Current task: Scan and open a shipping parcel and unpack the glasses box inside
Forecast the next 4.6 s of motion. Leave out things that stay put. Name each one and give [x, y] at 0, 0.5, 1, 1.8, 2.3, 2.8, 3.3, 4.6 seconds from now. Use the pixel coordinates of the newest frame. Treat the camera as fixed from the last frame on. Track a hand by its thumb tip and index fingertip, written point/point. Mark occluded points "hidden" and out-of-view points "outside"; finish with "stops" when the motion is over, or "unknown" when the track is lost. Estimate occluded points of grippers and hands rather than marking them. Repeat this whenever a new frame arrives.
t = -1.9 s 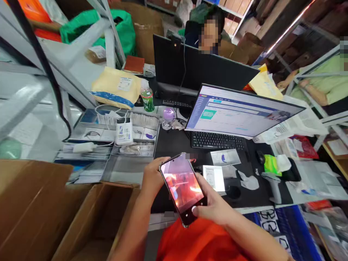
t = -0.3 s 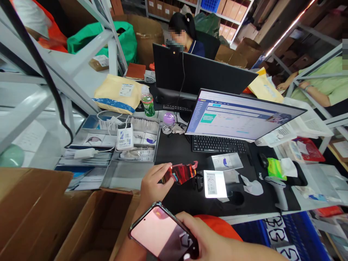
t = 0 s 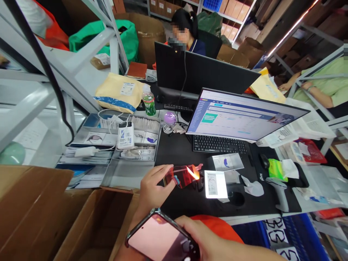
black smartphone in clear case: [162, 239] [162, 243] [173, 231] [191, 206] stops
red mirrored sunglasses: [182, 176] [184, 180] [185, 184] [191, 178] [194, 175] stops
left hand: [171, 175]/[174, 167] [171, 179]/[175, 170] [172, 182]/[178, 172] [183, 180]/[184, 175] [183, 179]/[182, 171] [182, 178]/[182, 170] [181, 177]/[181, 170] [179, 172]/[180, 167]
right hand: outside/[168, 236] outside/[165, 236] outside/[177, 221] [209, 233]/[192, 186] [208, 246]/[191, 192] [209, 246]/[193, 193] [209, 249]/[192, 194] [217, 240]/[193, 193]

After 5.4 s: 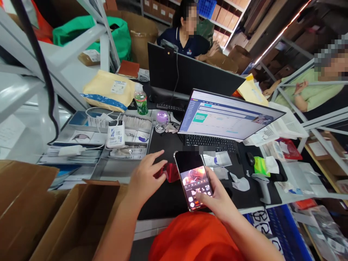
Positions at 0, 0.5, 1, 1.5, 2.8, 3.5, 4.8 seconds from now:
black smartphone in clear case: [194, 181] [194, 181] [194, 180] [195, 180] [172, 207] [178, 206] [178, 206]
red mirrored sunglasses: [172, 173] [175, 184] [175, 184] [177, 184] [178, 175] [181, 173] [184, 173]
left hand: [162, 169]/[168, 163] [169, 177]/[175, 174] [168, 176]/[173, 174] [170, 178]/[176, 174] [162, 176]/[167, 167] [168, 179]/[166, 167] [166, 176]/[167, 166]
right hand: [196, 195]/[195, 172] [196, 195]/[195, 174] [197, 193]/[196, 169] [197, 193]/[196, 168] [190, 230]/[174, 196] [195, 226]/[180, 190] [198, 230]/[180, 191]

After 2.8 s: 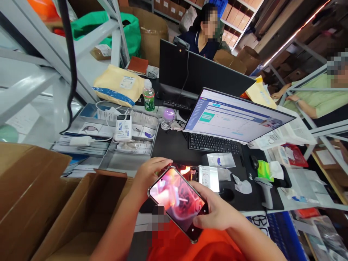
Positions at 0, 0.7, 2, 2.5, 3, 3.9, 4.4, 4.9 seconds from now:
black smartphone in clear case: [178, 202] [184, 201] [184, 201] [185, 200] [186, 199] [190, 201] [189, 201] [188, 204]
red mirrored sunglasses: [184, 172] [187, 170] [190, 170] [191, 170] [192, 169] [173, 161] [173, 161] [175, 164]
left hand: [168, 172]/[173, 163] [175, 174]/[172, 163] [172, 172]/[173, 162] [172, 171]/[173, 162] [173, 170]/[173, 161] [172, 166]/[171, 160] [173, 169]/[172, 164] [169, 171]/[172, 163]
right hand: [196, 225]/[180, 192] [201, 222]/[186, 186] [203, 226]/[186, 187] [198, 222]/[186, 184] [198, 221]/[188, 186] [202, 225]/[191, 189] [201, 224]/[190, 189] [199, 228]/[190, 192]

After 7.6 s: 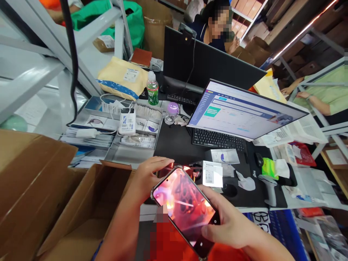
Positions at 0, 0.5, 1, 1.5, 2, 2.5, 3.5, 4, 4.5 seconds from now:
red mirrored sunglasses: [182, 170] [184, 170] [184, 170] [182, 168] [183, 169] [188, 169] [190, 169] stops
right hand: [204, 234]/[187, 193] [204, 233]/[187, 192] [203, 233]/[186, 194] [203, 235]/[185, 195] [204, 230]/[186, 189] [204, 227]/[187, 190] [205, 227]/[189, 191] [203, 231]/[188, 190] [210, 231]/[191, 192]

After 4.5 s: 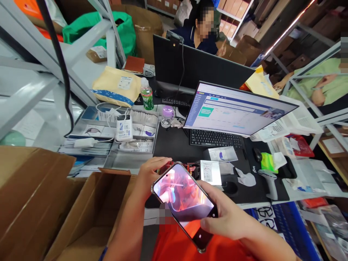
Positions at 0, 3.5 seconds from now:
black smartphone in clear case: [185, 205] [185, 185]
right hand: [206, 227]/[186, 191] [191, 199]/[187, 173]

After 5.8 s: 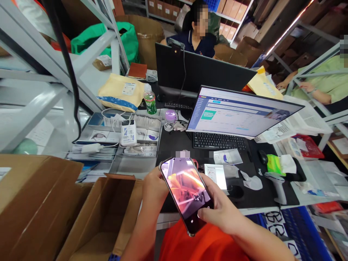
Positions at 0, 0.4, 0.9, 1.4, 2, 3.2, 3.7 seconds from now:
black smartphone in clear case: [187, 194] [187, 194] [188, 191] [201, 176] [197, 178] [186, 189] [188, 189]
red mirrored sunglasses: hidden [195, 164] [190, 171] [184, 179] [182, 183] [191, 161] hidden
right hand: [201, 216]/[188, 178] [202, 216]/[188, 182] [194, 226]/[188, 178] [203, 184]/[202, 163] [199, 188]/[197, 167] [196, 214]/[186, 176] [197, 220]/[187, 177]

